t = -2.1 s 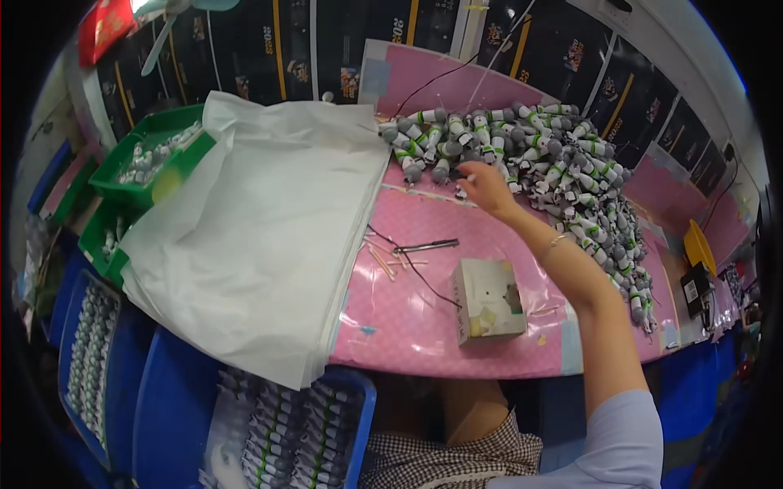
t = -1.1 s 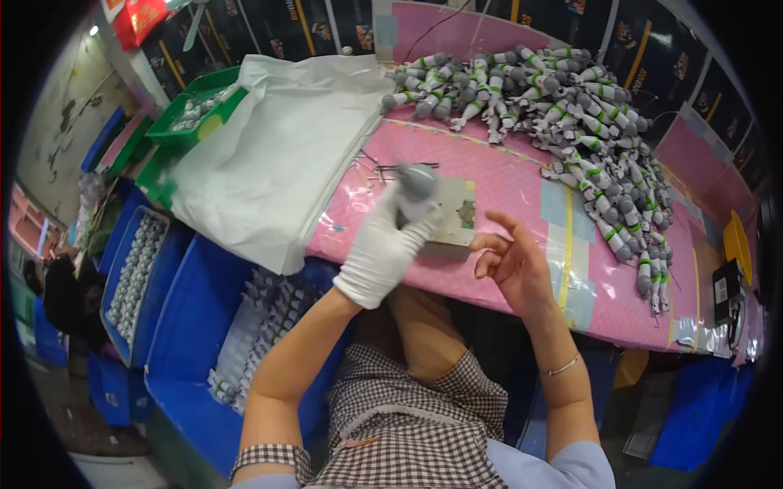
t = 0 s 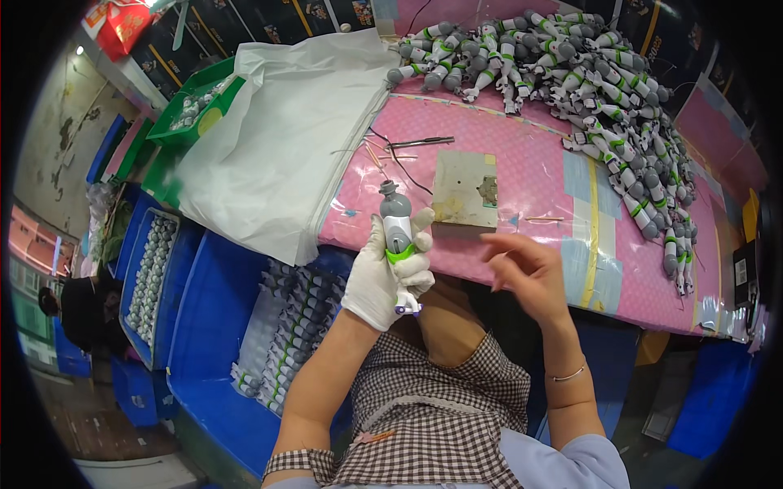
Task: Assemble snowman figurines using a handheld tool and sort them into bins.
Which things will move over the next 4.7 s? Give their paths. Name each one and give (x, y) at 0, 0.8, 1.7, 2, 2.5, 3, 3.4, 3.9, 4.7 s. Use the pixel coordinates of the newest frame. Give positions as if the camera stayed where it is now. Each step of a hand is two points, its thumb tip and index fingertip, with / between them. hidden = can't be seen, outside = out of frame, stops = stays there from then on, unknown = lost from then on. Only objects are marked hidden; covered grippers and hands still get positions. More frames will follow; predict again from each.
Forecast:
white and green figurine with gray head: (400, 248) (441, 276) (443, 267) (445, 266) (448, 266) (441, 259) (459, 277) (462, 298) (460, 245)
thin cotton swab: (544, 220) hidden (465, 224) (454, 244) (460, 240) (530, 209) hidden hidden hidden
left hand: (371, 216)/(427, 214) (401, 231)/(460, 247) (417, 228)/(459, 241) (420, 230)/(455, 250) (423, 229)/(456, 249) (403, 221)/(452, 234) (430, 243)/(472, 260) (473, 280)/(475, 284) (467, 213)/(476, 220)
right hand: (493, 266)/(484, 240) (500, 183)/(481, 169) (480, 239)/(475, 226) (475, 245)/(470, 236) (470, 251)/(465, 242) (542, 206)/(541, 201) (514, 191)/(501, 183) (523, 196)/(510, 195) (504, 198)/(509, 206)

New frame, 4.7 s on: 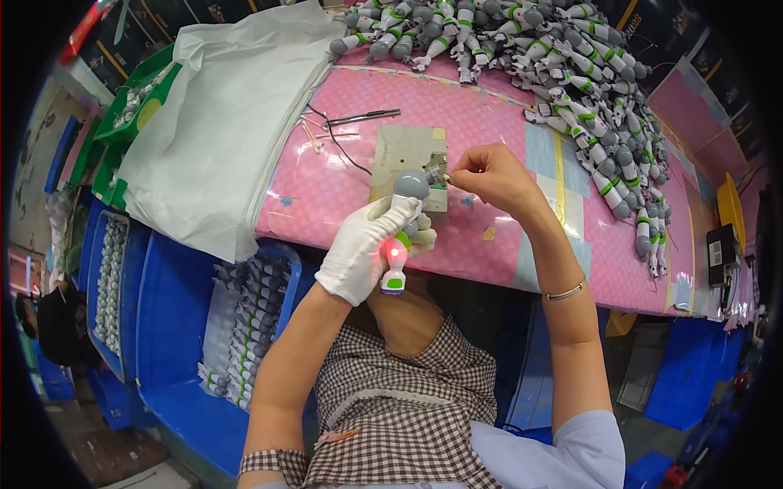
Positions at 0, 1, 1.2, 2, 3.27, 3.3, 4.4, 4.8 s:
white and green figurine with gray head: hidden hidden hidden (382, 72) (354, 229) (358, 231) (411, 277) (402, 260)
left hand: (405, 198)/(417, 204) (232, 295)/(233, 290) (246, 304)/(242, 288) (198, 221)/(189, 209) (314, 183)/(364, 176) (318, 187)/(369, 183) (422, 245)/(435, 258) (419, 238)/(421, 235)
right hand: (451, 177)/(458, 185) (524, 138)/(521, 130) (479, 123)/(481, 122) (384, 72)/(389, 52) (436, 177)/(419, 167) (442, 172)/(423, 163) (453, 179)/(448, 188) (446, 182)/(445, 196)

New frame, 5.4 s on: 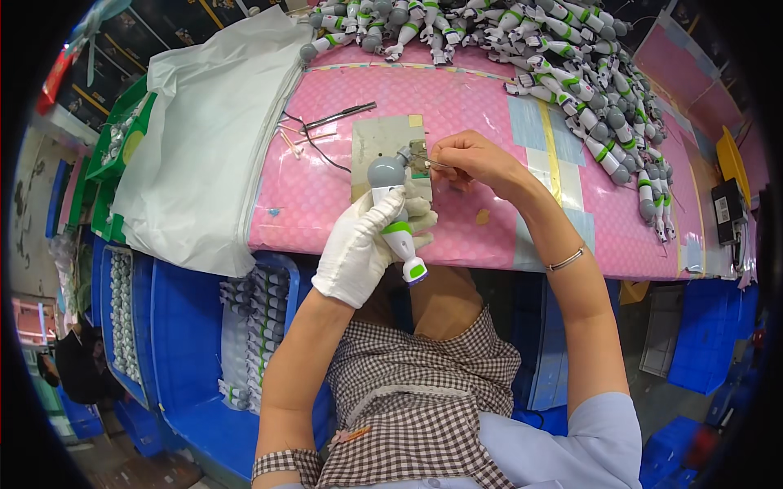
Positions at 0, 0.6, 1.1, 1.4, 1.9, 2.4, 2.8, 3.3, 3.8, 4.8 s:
white and green figurine with gray head: (395, 222) (395, 219) (342, 193) (349, 194) stops
left hand: (393, 191)/(408, 188) (389, 191)/(404, 187) (333, 190)/(337, 171) (339, 181)/(351, 175) (342, 177)/(355, 177) (340, 180)/(355, 177) (342, 181)/(353, 179) stops
right hand: (435, 161)/(438, 179) (450, 138)/(447, 153) (456, 177)/(459, 166) (387, 203)/(384, 192) (387, 194)/(388, 190) (381, 198)/(384, 194) (383, 197)/(387, 195) (384, 199)/(388, 197) (386, 197)/(390, 194) (382, 205)/(386, 203)

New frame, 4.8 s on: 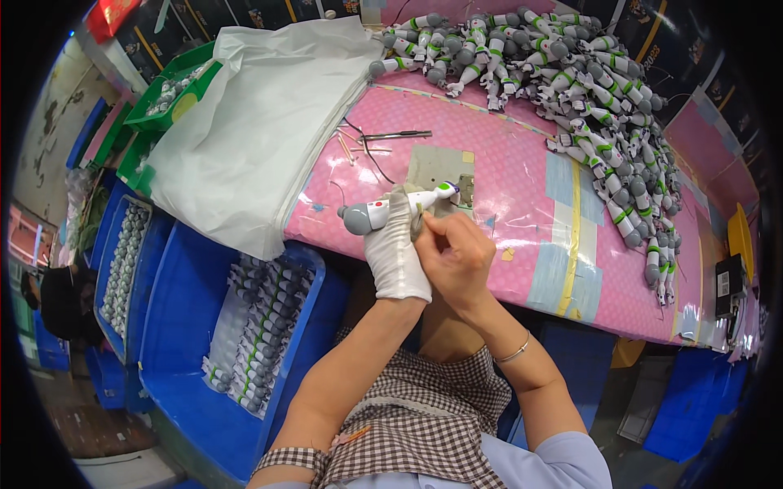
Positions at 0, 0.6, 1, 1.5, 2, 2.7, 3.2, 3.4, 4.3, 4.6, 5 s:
white and green figurine with gray head: (399, 207) (399, 206) (401, 207) (388, 209) (251, 280) hidden hidden hidden hidden hidden hidden
white and green figurine with gray head: (391, 65) (391, 65) (391, 65) (391, 65) (391, 65) (391, 65) (391, 65) (391, 65) (375, 59) (321, 107) (411, 205)
thin cotton swab: (422, 211) (432, 204) (434, 204) (459, 229) (514, 215) (514, 215) (514, 215) (514, 215) (514, 215) (514, 215) (439, 226)
left hand: (398, 190)/(407, 196) (403, 194)/(406, 195) (402, 195)/(403, 194) (370, 195)/(384, 185) (228, 261)/(253, 243) (153, 150)/(168, 142) (299, 123)/(286, 96) (332, 152)/(323, 128) (362, 69)/(355, 54) (305, 110)/(301, 100) (404, 230)/(384, 202)
right hand: (426, 223)/(430, 221) (436, 214)/(440, 211) (435, 220)/(439, 214) (471, 224)/(469, 219) (536, 216)/(541, 195) (553, 259)/(550, 253) (541, 254)/(540, 246) (531, 259)/(534, 247) (515, 284)/(516, 273) (522, 223)/(528, 210) (468, 233)/(465, 222)

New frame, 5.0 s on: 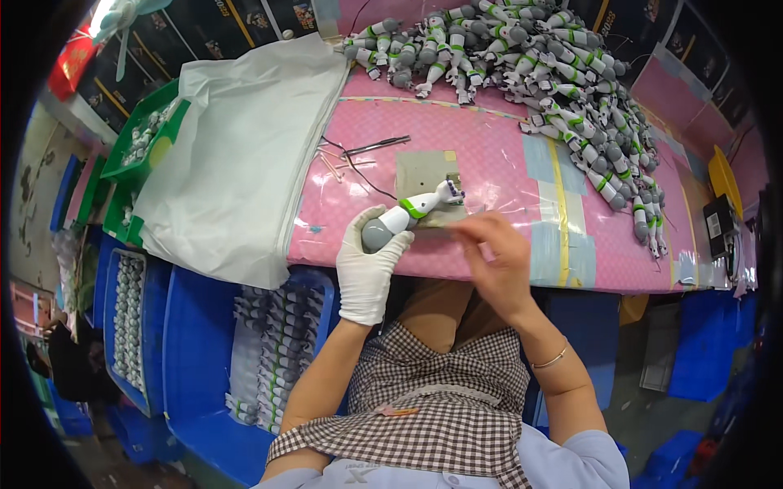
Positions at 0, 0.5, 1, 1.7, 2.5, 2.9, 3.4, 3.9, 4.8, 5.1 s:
white and green figurine with gray head: (410, 210) (426, 207) (431, 205) (440, 200) (443, 200) (439, 198) (442, 197) (405, 203) (425, 264) (429, 281)
thin cotton swab: (440, 226) (421, 217) (401, 227) (402, 230) (403, 228) (402, 225) (411, 220) (480, 199) stops
left hand: (407, 235)/(383, 212) (421, 233)/(400, 207) (415, 231)/(405, 202) (420, 226)/(411, 198) (425, 223)/(412, 198) (419, 221)/(409, 197) (425, 222)/(410, 197) (389, 221)/(375, 188) (394, 207)/(449, 220) (410, 226)/(457, 247)
right hand: (468, 229)/(464, 218) (441, 226)/(428, 215) (432, 241)/(411, 227) (433, 246)/(408, 230) (436, 243)/(412, 223) (432, 241)/(410, 223) (446, 228)/(424, 217) (514, 205)/(511, 186) (499, 182)/(483, 177) (507, 189)/(490, 183)

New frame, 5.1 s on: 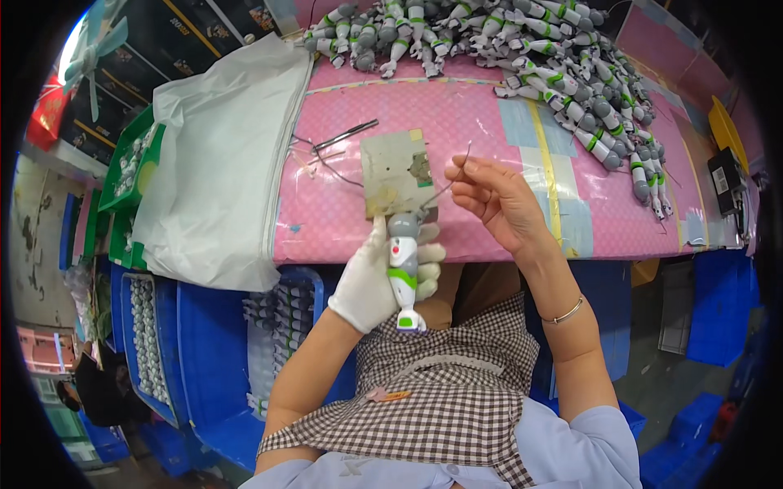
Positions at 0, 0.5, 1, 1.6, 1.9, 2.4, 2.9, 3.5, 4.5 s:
white and green figurine with gray head: (404, 271) (410, 264) (400, 237) (395, 241) (228, 352) (252, 339) hidden hidden hidden
white and green figurine with gray head: hidden hidden hidden hidden hidden hidden hidden (446, 46) (401, 204)
left hand: (376, 218)/(432, 231) (428, 246)/(427, 244) (395, 206)/(409, 205) (380, 214)/(401, 214) (233, 340)/(234, 348) (265, 337)/(267, 335) (269, 343)/(262, 335) (240, 332)/(232, 328) (360, 164)/(408, 155)
right hand: (474, 165)/(456, 160) (448, 176)/(444, 178) (435, 173)/(441, 187) (446, 161)/(452, 168) (452, 204)/(446, 182) (489, 208)/(482, 191) (498, 118)/(495, 113) (461, 62)/(456, 54) (427, 280)/(408, 251)

